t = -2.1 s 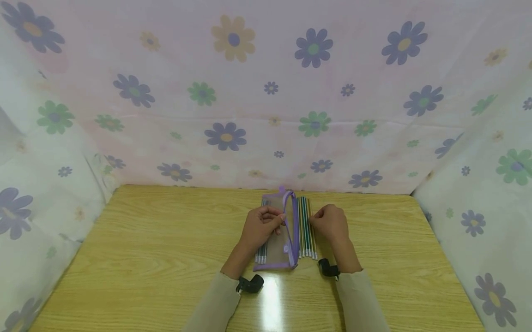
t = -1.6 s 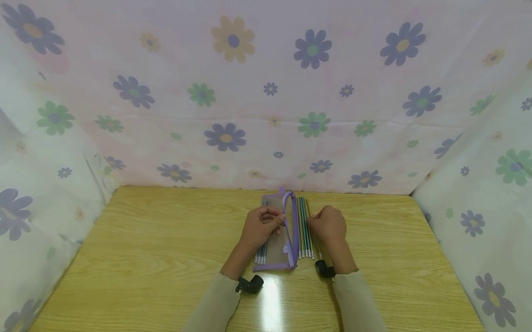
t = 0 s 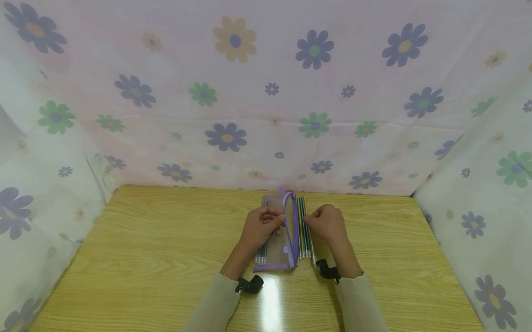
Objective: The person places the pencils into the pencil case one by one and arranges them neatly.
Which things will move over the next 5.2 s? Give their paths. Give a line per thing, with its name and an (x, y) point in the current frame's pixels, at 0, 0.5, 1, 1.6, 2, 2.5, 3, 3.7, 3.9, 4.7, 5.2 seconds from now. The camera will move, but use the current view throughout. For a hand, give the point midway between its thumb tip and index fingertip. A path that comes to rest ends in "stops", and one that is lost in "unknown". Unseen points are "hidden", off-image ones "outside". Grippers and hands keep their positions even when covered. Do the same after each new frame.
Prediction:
yellow striped pencil: (308, 229) (303, 229) (300, 230) (296, 229) (291, 230) (290, 231) hidden hidden hidden hidden hidden
right hand: (303, 224) (298, 222) (294, 221) (289, 221) (287, 221) (285, 221) (290, 220) (302, 218) (304, 219) (307, 226) (307, 225)

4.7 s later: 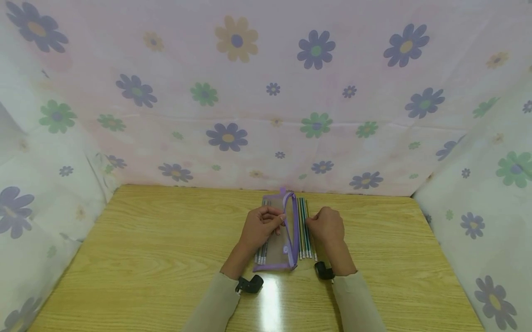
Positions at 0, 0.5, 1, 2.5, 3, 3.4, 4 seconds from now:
yellow striped pencil: (311, 229) (313, 232) (313, 231) (298, 231) (295, 230) (293, 231) (290, 231)
right hand: (307, 226) (307, 225) (307, 226) (295, 225) (291, 223) (290, 222) (287, 222)

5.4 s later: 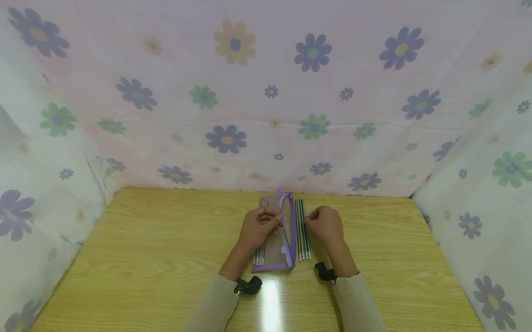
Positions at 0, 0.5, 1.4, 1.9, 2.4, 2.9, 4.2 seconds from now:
green striped pencil: (307, 230) (307, 230) (312, 232) (309, 231) (304, 232) (300, 231) (288, 232)
right hand: (303, 221) (301, 225) (306, 228) (304, 228) (299, 227) (293, 226) (283, 224)

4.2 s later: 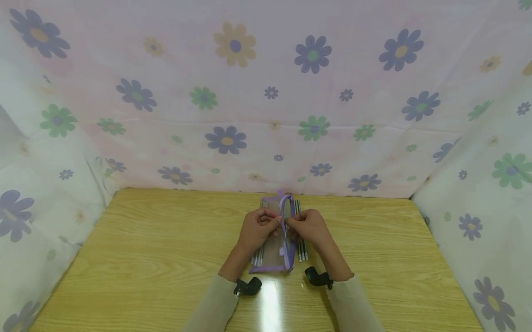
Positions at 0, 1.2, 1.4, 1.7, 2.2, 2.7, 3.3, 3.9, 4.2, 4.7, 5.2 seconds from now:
blue striped pencil: (302, 231) (302, 231) (302, 231) (303, 230) (307, 231) (310, 234) (307, 231) (302, 231) (299, 232) (293, 233) (290, 233)
right hand: (282, 225) (298, 222) (298, 223) (299, 226) (303, 229) (304, 230) (299, 229) (296, 227) (293, 227) (289, 228) (286, 226)

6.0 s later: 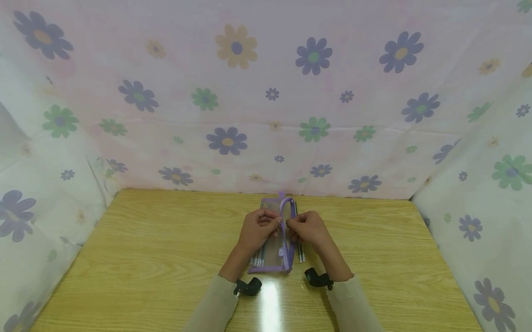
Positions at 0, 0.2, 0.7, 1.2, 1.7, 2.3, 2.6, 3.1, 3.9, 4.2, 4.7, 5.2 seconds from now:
yellow striped pencil: (300, 232) (300, 232) (300, 232) (300, 232) (302, 232) (305, 233) (305, 233) (306, 233) (301, 232) (298, 233) (293, 233) (289, 233)
right hand: (283, 227) (284, 226) (293, 223) (298, 225) (297, 228) (298, 231) (300, 231) (299, 230) (296, 229) (292, 229) (289, 229) (286, 228)

